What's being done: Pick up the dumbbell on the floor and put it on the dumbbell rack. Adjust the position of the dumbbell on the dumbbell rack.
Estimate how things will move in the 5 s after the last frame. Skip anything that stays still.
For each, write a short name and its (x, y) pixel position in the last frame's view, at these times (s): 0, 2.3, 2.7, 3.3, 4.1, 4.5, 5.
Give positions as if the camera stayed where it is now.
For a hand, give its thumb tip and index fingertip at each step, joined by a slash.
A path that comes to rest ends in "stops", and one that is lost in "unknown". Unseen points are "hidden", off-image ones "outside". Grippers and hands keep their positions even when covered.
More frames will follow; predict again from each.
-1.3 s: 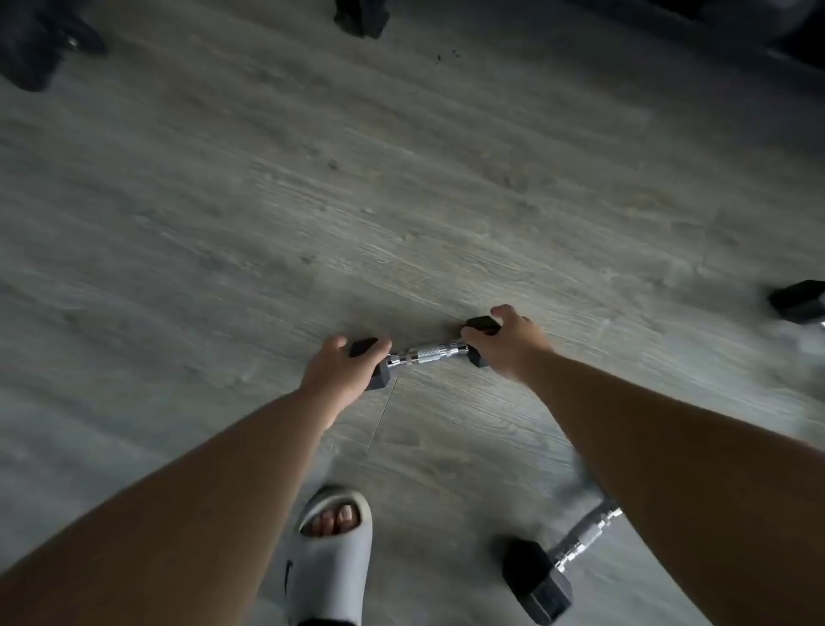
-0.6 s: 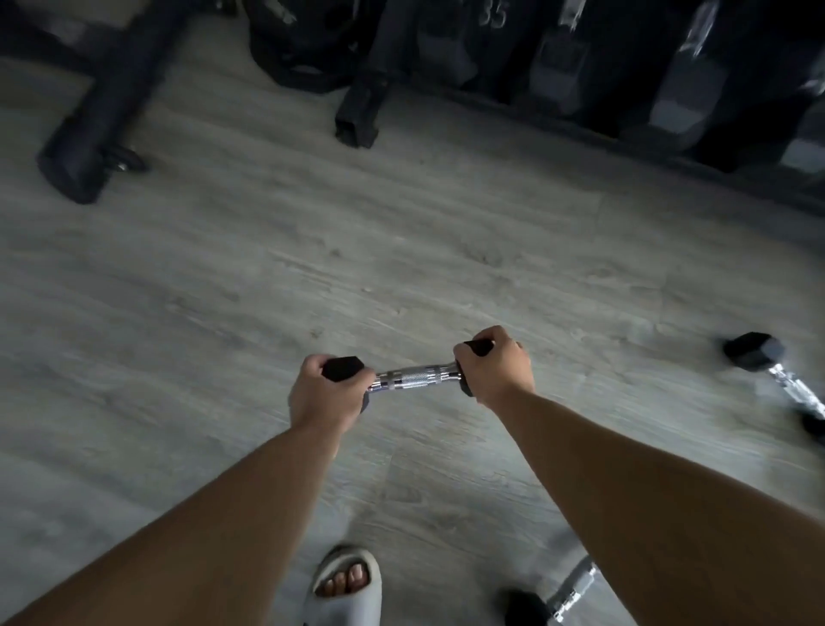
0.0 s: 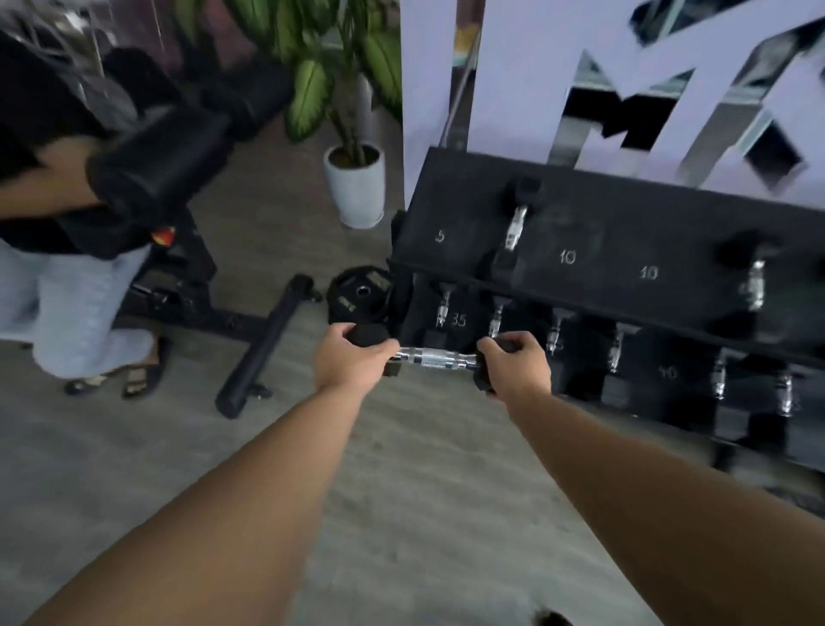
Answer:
small black hex dumbbell: (436, 358) (441, 231) stops
left hand: (392, 338)/(364, 329) (452, 200)/(459, 186) (451, 201)/(460, 186) (466, 123)/(464, 117) (521, 67)/(514, 55) (549, 152)/(556, 130) (531, 205)/(551, 187)
right hand: (481, 341)/(492, 339) (435, 247)/(448, 257) (432, 230)/(445, 237) (496, 163)/(508, 167) (595, 111)/(612, 118) (550, 201)/(566, 220) (517, 235)/(527, 271)

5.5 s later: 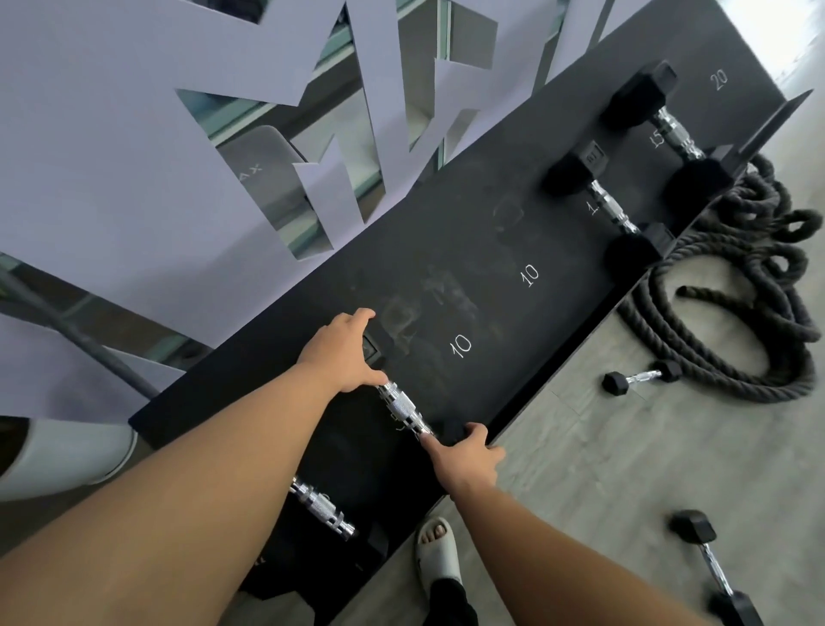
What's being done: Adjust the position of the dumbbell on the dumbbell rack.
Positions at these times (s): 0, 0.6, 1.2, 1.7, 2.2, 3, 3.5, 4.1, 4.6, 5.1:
large black hex dumbbell: (405, 409) (397, 413) (488, 312) (593, 208) (579, 200) (541, 254) (549, 263) stops
left hand: (387, 378)/(369, 312) (374, 388)/(357, 322) (470, 280)/(443, 206) (583, 171)/(553, 108) (571, 164)/(543, 109) (532, 220)/(517, 172) (549, 221)/(521, 181) (621, 153)/(593, 110) (609, 181)/(596, 142) (600, 185)/(580, 142)
right hand: (422, 430)/(466, 426) (427, 441)/(464, 429) (517, 336)/(554, 333) (631, 226)/(654, 232) (614, 215)/(637, 224) (573, 272)/(592, 276) (574, 238)/(580, 233) (659, 219)/(660, 207) (643, 223)/(655, 220) (632, 226)/(647, 226)

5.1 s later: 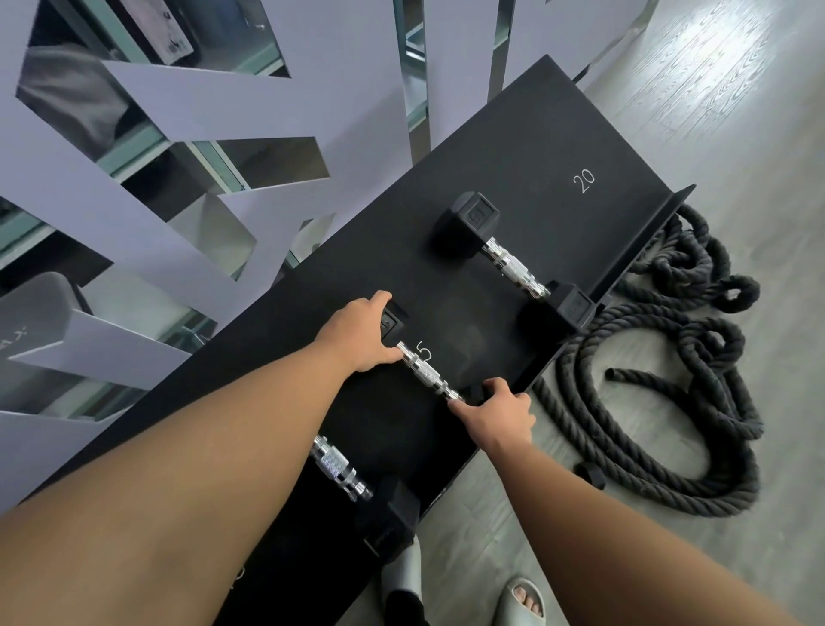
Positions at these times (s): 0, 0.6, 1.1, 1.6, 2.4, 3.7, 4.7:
medium black hex dumbbell: (427, 373) (425, 374) (357, 382) (216, 514) (219, 600) (204, 613) (204, 613)
left hand: (402, 352)/(385, 292) (400, 348)/(376, 293) (322, 355)/(296, 280) (155, 502)/(134, 410) (174, 579)/(165, 509) (149, 535)/(133, 450) (322, 430)/(310, 351)
right hand: (450, 397)/(483, 384) (451, 401)/(480, 384) (384, 419)/(421, 396) (228, 576)/(294, 528) outside/(281, 612) (262, 579)/(297, 546) (390, 502)/(441, 483)

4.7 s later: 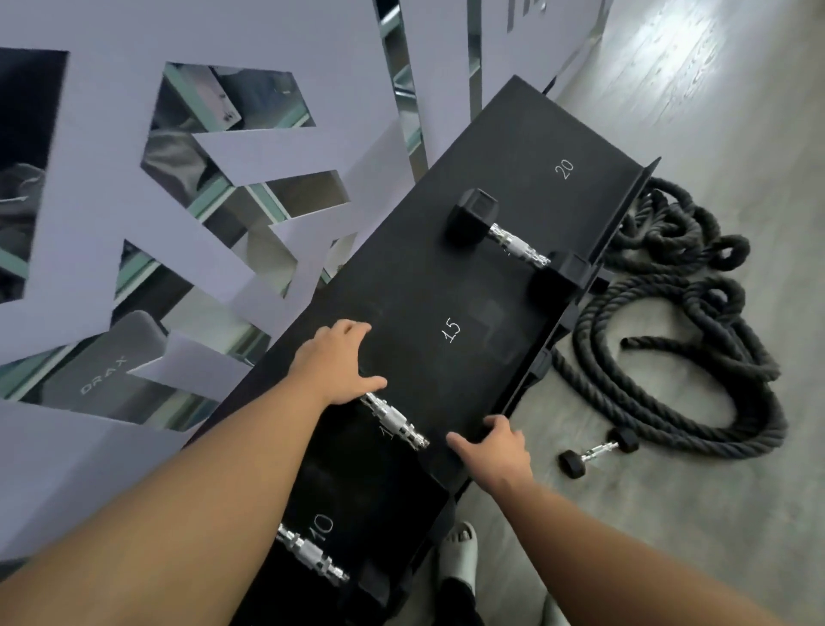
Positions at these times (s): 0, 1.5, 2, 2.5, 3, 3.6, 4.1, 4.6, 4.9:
large black hex dumbbell: (394, 421) (393, 418) (394, 419) (394, 419) (445, 341) (466, 319) (466, 321) stops
left hand: (387, 379)/(367, 324) (371, 398)/(355, 337) (376, 402)/(336, 352) (370, 396)/(338, 357) (421, 323)/(386, 289) (443, 300)/(410, 269) (440, 303)/(408, 264) (437, 308)/(397, 270) (382, 346)/(348, 316)
right hand: (448, 431)/(486, 420) (420, 439)/(467, 429) (414, 443)/(463, 433) (419, 443)/(461, 434) (468, 356)/(510, 353) (494, 335)/(530, 336) (491, 336)/(530, 340) (502, 344)/(539, 339) (508, 348)/(535, 331)

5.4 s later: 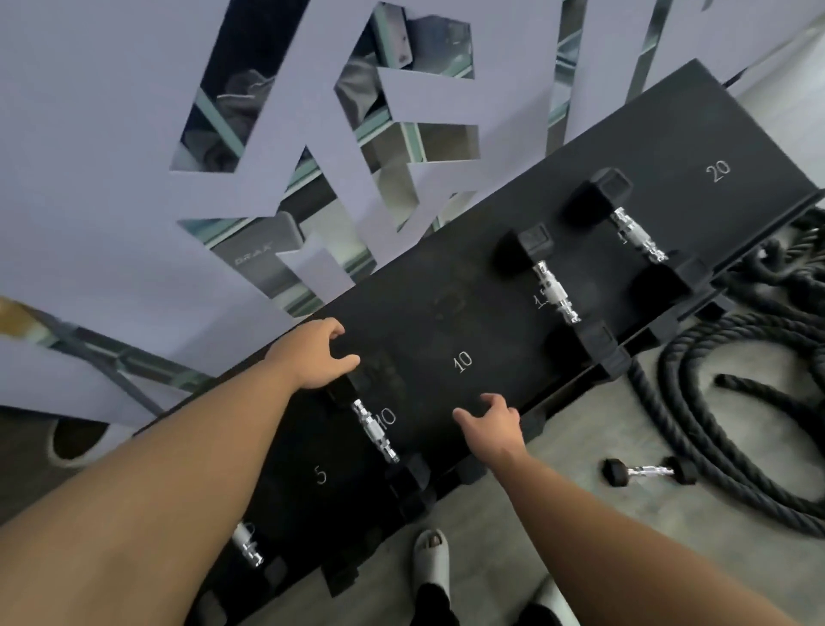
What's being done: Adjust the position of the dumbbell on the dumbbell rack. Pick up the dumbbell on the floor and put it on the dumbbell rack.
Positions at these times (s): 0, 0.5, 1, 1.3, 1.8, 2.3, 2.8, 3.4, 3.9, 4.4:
left hand: (358, 358)/(342, 328) (338, 423)/(331, 362) (349, 409)/(342, 368) (350, 409)/(341, 369) (355, 408)/(345, 358) (417, 414)/(418, 372) outside/(760, 592) outside/(762, 558) (686, 503)/(671, 457) (648, 490)/(631, 451)
right hand: (456, 408)/(483, 399) (367, 484)/(423, 477) (382, 476)/(424, 471) (381, 477)/(424, 470) (391, 467)/(439, 459) (524, 508)/(552, 484) outside outside (765, 547)/(766, 505) (693, 492)/(690, 464)

